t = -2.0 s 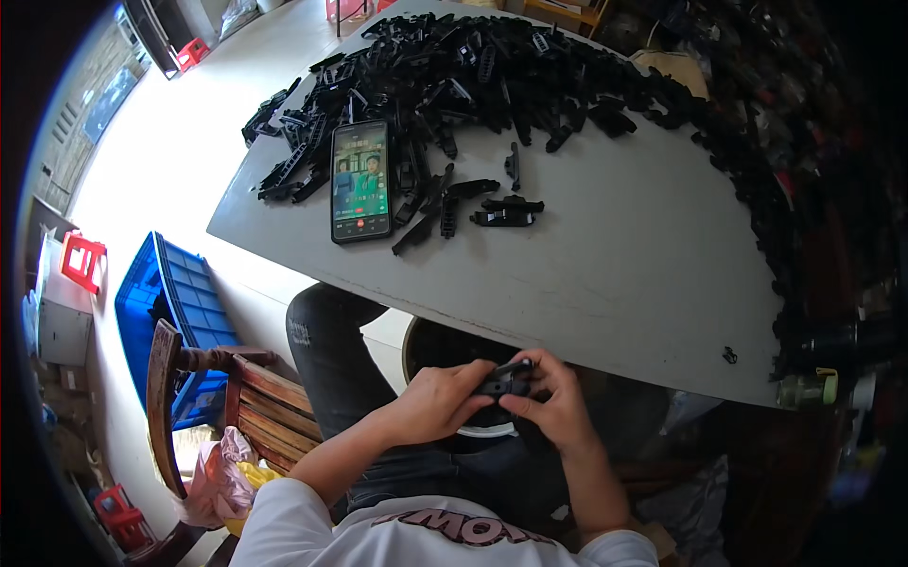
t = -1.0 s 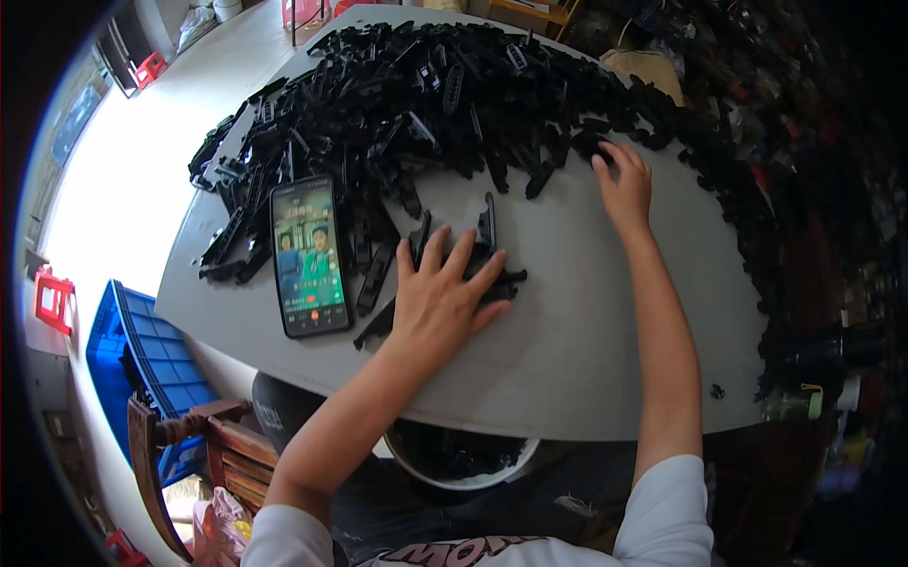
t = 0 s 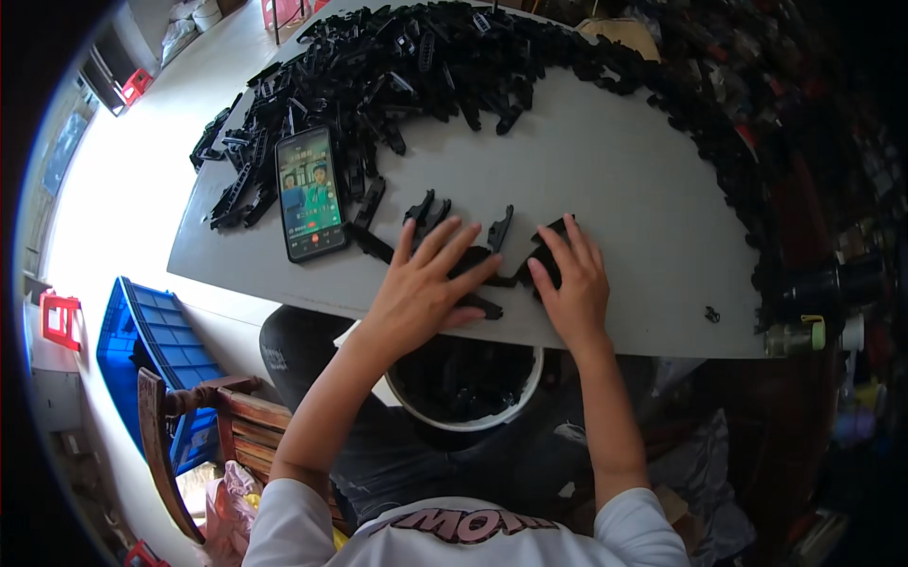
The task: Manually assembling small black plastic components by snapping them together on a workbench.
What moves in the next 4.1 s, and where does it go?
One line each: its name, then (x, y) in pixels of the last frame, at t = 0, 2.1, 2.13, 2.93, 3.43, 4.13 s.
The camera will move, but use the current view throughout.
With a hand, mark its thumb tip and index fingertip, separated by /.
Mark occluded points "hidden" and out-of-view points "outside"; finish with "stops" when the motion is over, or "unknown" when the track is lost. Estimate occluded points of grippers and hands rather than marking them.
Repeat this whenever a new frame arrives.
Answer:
black plastic cover: hidden (568, 286) (568, 286) (568, 286) (568, 286) (617, 326)
narrow black plastic lever: hidden (483, 280) (483, 280) (483, 280) (483, 280) (504, 309)
black plastic clip assembly: hidden (524, 377) (525, 378) (522, 379) (543, 361) hidden
left hand: (475, 300)/(497, 258) (515, 397)/(517, 361) (516, 400)/(519, 363) (521, 407)/(519, 366) (526, 373)/(521, 339) (494, 310)/(498, 296)
right hand: (540, 260)/(549, 226) (533, 387)/(525, 342) (535, 389)/(525, 344) (532, 397)/(556, 356) (567, 360)/(567, 323) (627, 331)/(624, 304)

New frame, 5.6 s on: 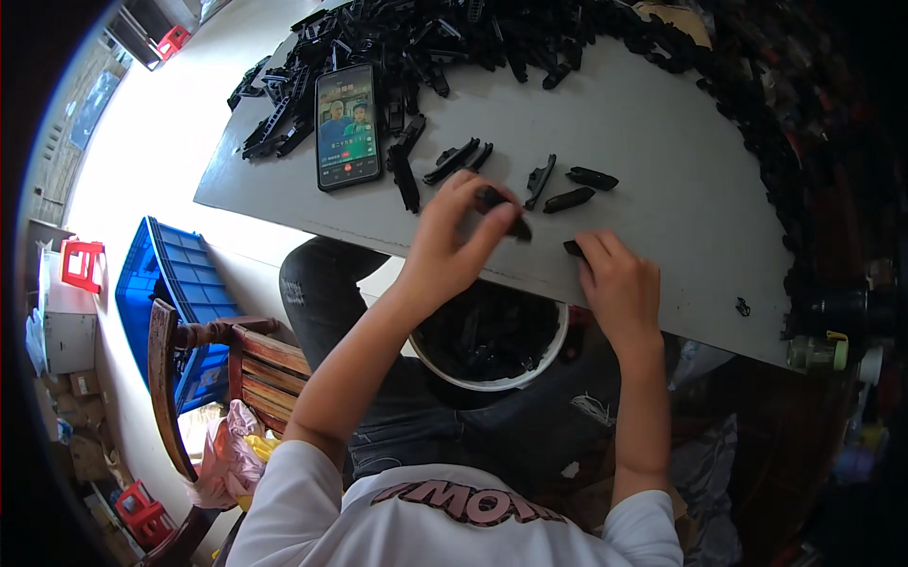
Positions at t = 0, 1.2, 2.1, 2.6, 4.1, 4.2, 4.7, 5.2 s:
narrow black plastic lever: (541, 181) (541, 181) (541, 181) (541, 181) (544, 192) (568, 237) (553, 304) hidden
black plastic cover: (592, 179) (592, 179) (592, 179) (592, 179) (608, 241) (599, 282) (570, 321) hidden
black plastic cover: (569, 200) (562, 202) (556, 326) (532, 323) hidden hidden hidden hidden
narrow black plastic lever: hidden (466, 193) (469, 257) (537, 295) hidden hidden hidden hidden
left hand: (507, 213)/(513, 207) (460, 219)/(452, 190) (438, 250)/(455, 252) (496, 319)/(527, 286) (549, 229)/(539, 203) (571, 262)/(555, 224) (541, 339)/(551, 295) (476, 275)/(473, 230)
right hand: (589, 266)/(585, 242) (579, 212)/(579, 187) (592, 335)/(556, 299) (572, 311)/(553, 295) (602, 238)/(605, 222) (582, 272)/(587, 252) (561, 320)/(587, 286) (520, 317)/(521, 296)

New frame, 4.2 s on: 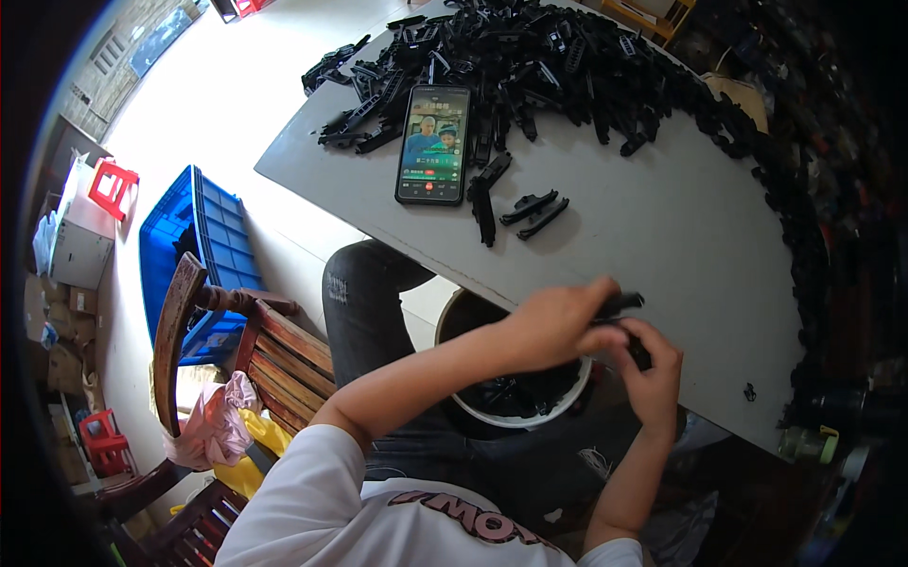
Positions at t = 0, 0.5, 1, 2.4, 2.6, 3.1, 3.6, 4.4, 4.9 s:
narrow black plastic lever: (617, 303) (591, 362) hidden hidden hidden hidden hidden hidden hidden
black plastic cover: (634, 349) (603, 381) hidden hidden hidden hidden hidden hidden hidden
narrow black plastic lever: (529, 207) (529, 207) (529, 207) (617, 185) (616, 193) (614, 175) hidden hidden hidden
narrow black plastic lever: (543, 218) (543, 218) (543, 218) (635, 192) (635, 200) (629, 181) hidden hidden hidden
bunch of black plastic parts: hidden hidden hidden (726, 133) (717, 136) (701, 155) (655, 202) (630, 227) (630, 227)
black plastic cover: hidden hidden hidden hidden hidden hidden (747, 174) (727, 173) (720, 235)
narrow black plastic lever: hidden hidden hidden hidden hidden hidden (637, 259) (637, 259) (614, 278)
left hand: (614, 327)/(607, 289) (573, 390)/(590, 352) (526, 319)/(534, 278) (632, 262)/(637, 226) (630, 270)/(638, 233) (629, 253)/(641, 216) (595, 269)/(622, 209) (564, 303)/(581, 231) (571, 299)/(599, 268)
right hand: (620, 337)/(628, 320) (595, 377)/(624, 351) (550, 365)/(556, 345) (718, 115)/(732, 114) (707, 111)/(724, 111) (671, 148)/(684, 134) (613, 205)/(635, 178) (720, 176)/(731, 165) (720, 240)/(728, 224)

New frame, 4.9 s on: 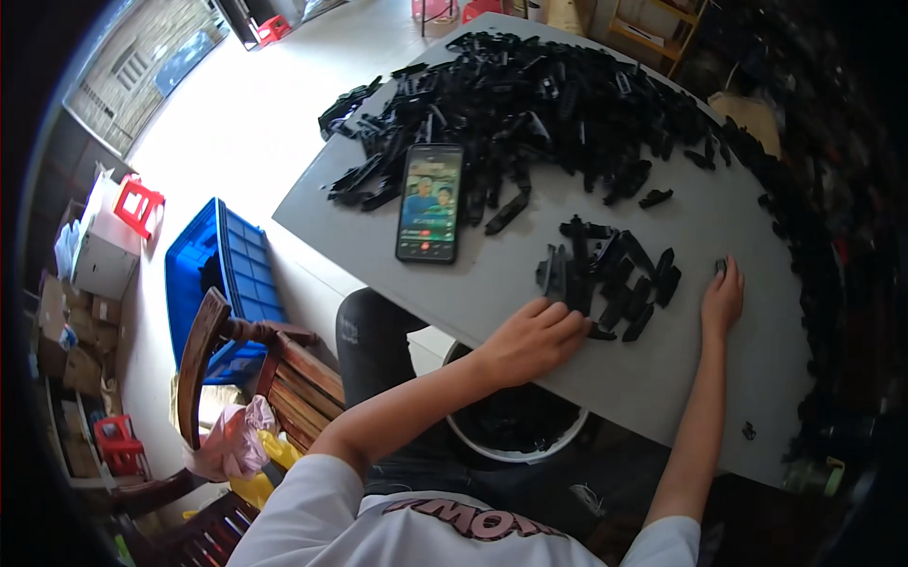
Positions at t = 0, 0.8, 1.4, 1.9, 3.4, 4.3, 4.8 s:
black plastic cover: (721, 268) (570, 411) (569, 421) hidden hidden hidden hidden
narrow black plastic lever: (593, 332) (537, 398) (554, 422) hidden hidden hidden hidden
narrow black plastic lever: (548, 271) (548, 271) (548, 271) (529, 261) hidden hidden hidden
black plastic cover: (638, 322) (638, 322) (638, 322) (641, 349) hidden hidden hidden
black plastic clip assembly: hidden hidden hidden hidden hidden (569, 382) (534, 409)
left hand: (562, 345)/(587, 316) (548, 415)/(547, 385) (550, 429)/(567, 395) (512, 292)/(519, 274) (537, 285)/(562, 264) (562, 400)/(559, 358) (518, 419)/(522, 393)
right hand: (722, 272)/(730, 256) (579, 418)/(612, 385) (584, 422)/(597, 390) (646, 351)/(650, 335) (646, 317)/(641, 296) (591, 392)/(604, 375) (530, 410)/(544, 389)

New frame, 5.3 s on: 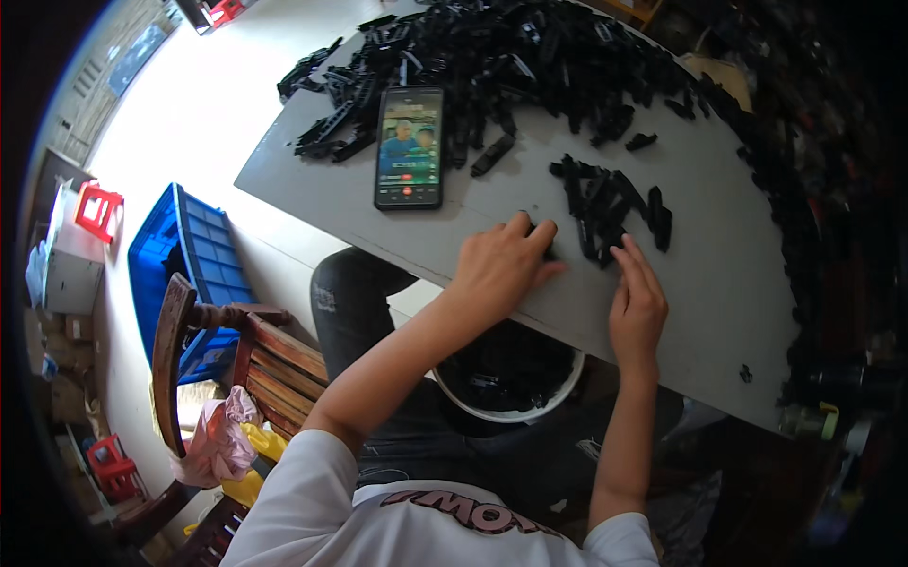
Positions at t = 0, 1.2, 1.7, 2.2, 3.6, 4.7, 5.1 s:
narrow black plastic lever: (539, 238) (578, 341) hidden hidden hidden hidden hidden
black plastic cover: (610, 248) (599, 338) hidden hidden hidden hidden hidden
narrow black plastic lever: hidden (584, 226) (582, 214) (570, 273) (588, 327) hidden hidden
black plastic cover: hidden (614, 217) (610, 229) (609, 326) (583, 344) hidden hidden
narrow black plastic lever: hidden hidden hidden (538, 182) (538, 182) (529, 218) (571, 268)
black plastic cover: hidden (664, 228) (664, 228) (664, 228) (664, 228) (673, 261) (581, 295)
left hand: (539, 263)/(543, 231) (578, 364)/(581, 328) (559, 251)/(585, 224) (575, 302)/(566, 267) (571, 362)/(586, 327) (521, 231)/(516, 208) (576, 325)/(559, 263)
right hand: (624, 274)/(621, 251) (595, 349)/(596, 309) (624, 243)/(620, 215) (612, 324)/(617, 310) (591, 350)/(592, 293) (662, 258)/(672, 240) (585, 299)/(590, 282)

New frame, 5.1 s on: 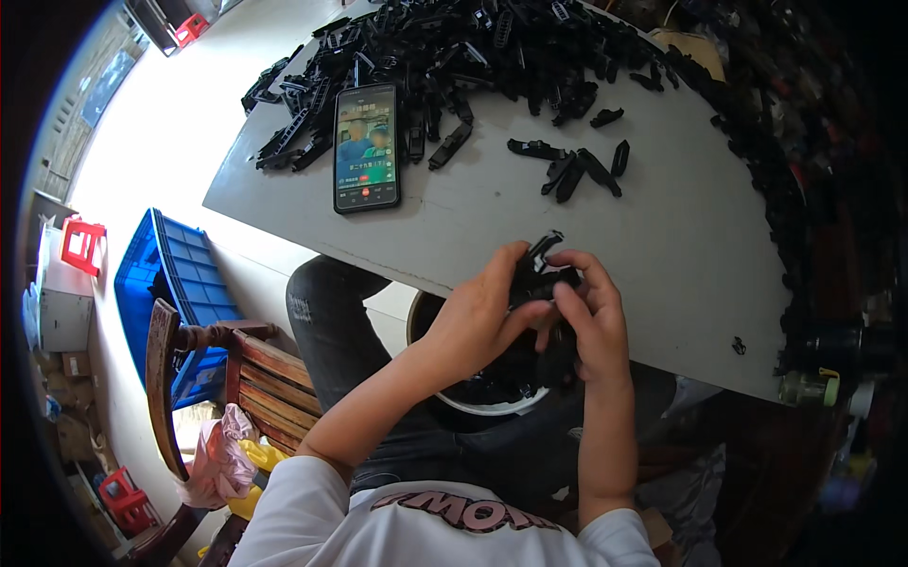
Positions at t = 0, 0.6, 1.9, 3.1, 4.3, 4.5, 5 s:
narrow black plastic lever: (536, 255) (515, 354) hidden hidden hidden hidden hidden
black plastic cover: (550, 282) (534, 361) hidden hidden hidden hidden hidden
narrow black plastic lever: (535, 149) (535, 149) (536, 243) hidden hidden hidden hidden
black plastic cover: (620, 159) (620, 159) (591, 269) hidden hidden hidden hidden
heap of black plastic covers: hidden hidden hidden (826, 317) (786, 294) (781, 283) (761, 247)
left hand: (549, 314)/(526, 251) (500, 378)/(507, 344) (526, 209)/(552, 239) (454, 343)/(476, 299) (581, 339)/(597, 338) (578, 334)/(594, 330) outside
right hand: (556, 286)/(561, 267) (510, 366)/(522, 338) (616, 264)/(607, 249) (610, 366)/(605, 356) (811, 288)/(815, 297) (799, 272)/(801, 277) (771, 247)/(774, 242)

